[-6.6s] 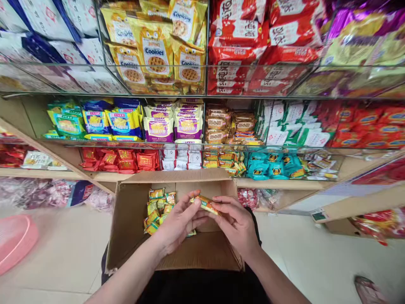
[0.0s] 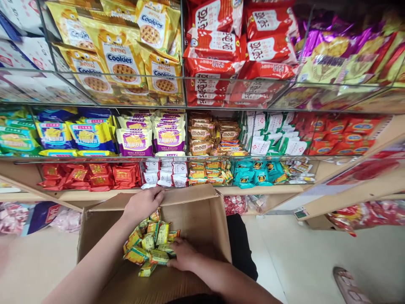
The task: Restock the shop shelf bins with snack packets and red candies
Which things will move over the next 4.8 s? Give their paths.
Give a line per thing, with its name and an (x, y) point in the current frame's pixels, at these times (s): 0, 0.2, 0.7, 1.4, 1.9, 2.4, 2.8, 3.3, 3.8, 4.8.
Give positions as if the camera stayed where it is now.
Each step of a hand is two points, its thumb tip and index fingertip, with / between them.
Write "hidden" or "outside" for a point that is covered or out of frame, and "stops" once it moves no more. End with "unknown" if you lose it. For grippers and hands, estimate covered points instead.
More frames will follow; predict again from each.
open cardboard box: (154, 245) (152, 240) (154, 237) (157, 244) (160, 253) (160, 253) (164, 251) (162, 241) stops
yellow-orange snack packet: hidden hidden hidden (169, 252) (182, 235) (181, 241) (228, 178) hidden hidden hidden
left hand: (164, 192)/(163, 194) (164, 192)/(163, 193) (163, 192)/(163, 194) (164, 192)/(163, 193) (174, 232)/(175, 214) (175, 240)/(174, 223) (154, 194)/(155, 190) stops

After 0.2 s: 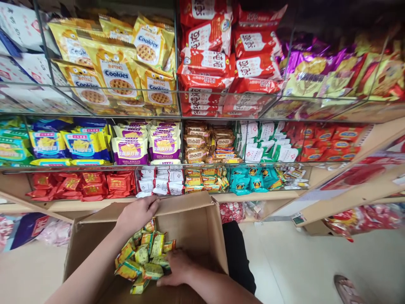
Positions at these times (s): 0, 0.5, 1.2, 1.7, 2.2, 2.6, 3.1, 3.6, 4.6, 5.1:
open cardboard box: (147, 252) (149, 248) (152, 256) (154, 265) (154, 265) (159, 263) (157, 252) (159, 252) (158, 255) (162, 264)
yellow-orange snack packet: hidden hidden (165, 264) (177, 246) (176, 251) (225, 184) hidden hidden hidden hidden
yellow-orange snack packet: (169, 247) (169, 247) (169, 247) (169, 247) (169, 247) (169, 247) (169, 247) (169, 247) (167, 253) (173, 254)
left hand: (160, 201)/(159, 201) (159, 200)/(159, 202) (159, 200)/(159, 200) (169, 243)/(171, 223) (170, 251)/(170, 232) (150, 202)/(151, 198) (148, 200)/(151, 198) (148, 200)/(151, 199) (148, 201)/(152, 200) (148, 207)/(153, 204)
right hand: (157, 290)/(164, 257) (158, 289)/(166, 255) (171, 267)/(171, 265) (192, 246)/(192, 246) (186, 255)/(185, 251) (228, 189)/(230, 186) (216, 180)/(215, 177) (218, 180)/(216, 181) (173, 259)/(167, 256) (176, 272)/(175, 251)

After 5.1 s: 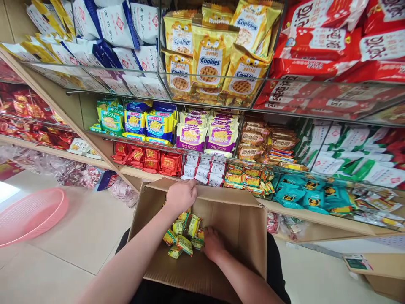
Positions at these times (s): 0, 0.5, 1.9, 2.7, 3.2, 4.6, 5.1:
open cardboard box: (201, 239) (206, 240) (196, 236) (197, 238) (196, 234) (189, 227) (189, 227)
yellow-orange snack packet: (200, 235) (201, 237) (267, 195) (234, 171) (239, 171) (252, 238) (250, 238)
left hand: (195, 186)/(197, 185) (194, 188)/(197, 185) (203, 182)/(201, 181) (198, 182)/(197, 184) (203, 181)/(203, 182) (233, 181)/(232, 180) (233, 185)/(236, 183)
right hand: (203, 250)/(203, 232) (206, 242)/(204, 240) (270, 197)/(271, 189) (238, 168)/(239, 169) (245, 172)/(246, 171) (262, 238)/(261, 238) (260, 237)/(258, 237)

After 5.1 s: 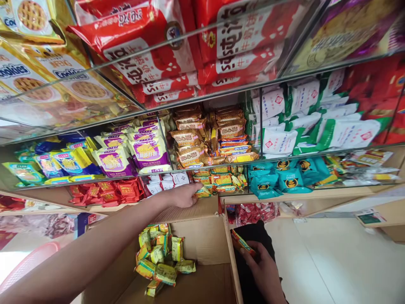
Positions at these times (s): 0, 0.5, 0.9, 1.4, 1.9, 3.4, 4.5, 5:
open cardboard box: (166, 258) (166, 258) (166, 258) (166, 258) (166, 258) (180, 281) (170, 265) (170, 254)
yellow-orange snack packet: (242, 243) (243, 244) (243, 243) (244, 243) (254, 223) hidden hidden hidden
left hand: (197, 198)/(203, 193) (200, 184)/(203, 176) (199, 181)/(204, 175) (199, 185)/(206, 182) (147, 214)/(153, 207) (135, 219)/(140, 218) (132, 219)/(137, 221) (131, 217)/(137, 220)
right hand: (244, 248)/(245, 245) (244, 248)/(246, 245) (244, 249)/(246, 246) (246, 249)/(247, 245) (263, 231)/(265, 222) (213, 164)/(213, 163) (204, 165)/(203, 164) unknown

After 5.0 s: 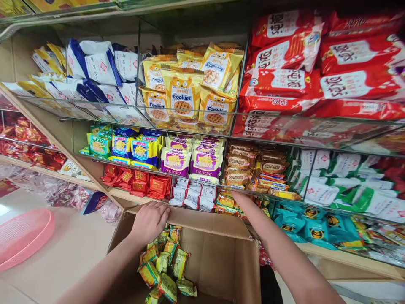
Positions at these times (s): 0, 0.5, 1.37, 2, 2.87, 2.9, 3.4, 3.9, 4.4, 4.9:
open cardboard box: (189, 260) (187, 269) (182, 285) (178, 278) outside outside outside outside (180, 273) (182, 268)
yellow-orange snack packet: hidden hidden hidden hidden (218, 283) (219, 288) (220, 279) (218, 301) (287, 255) (235, 195)
yellow-orange snack packet: hidden hidden (174, 238) (179, 240) (187, 243) stops
left hand: (170, 209)/(169, 214) (170, 211)/(169, 215) (171, 272)/(179, 249) unknown

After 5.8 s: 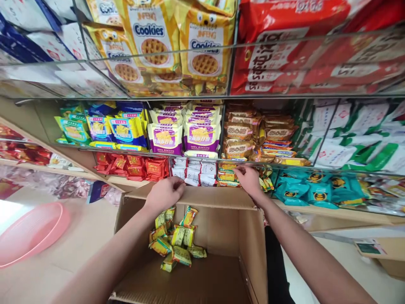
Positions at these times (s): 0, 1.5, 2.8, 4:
open cardboard box: (190, 247) (180, 253) stops
yellow-orange snack packet: (189, 217) (192, 214) (220, 261) (190, 196)
left hand: (183, 185)/(183, 186) (192, 225)/(191, 207) (213, 251)/(216, 241) (184, 181)/(182, 186)
right hand: (234, 168)/(234, 169) (253, 230)/(258, 221) (241, 260)/(236, 254) unknown

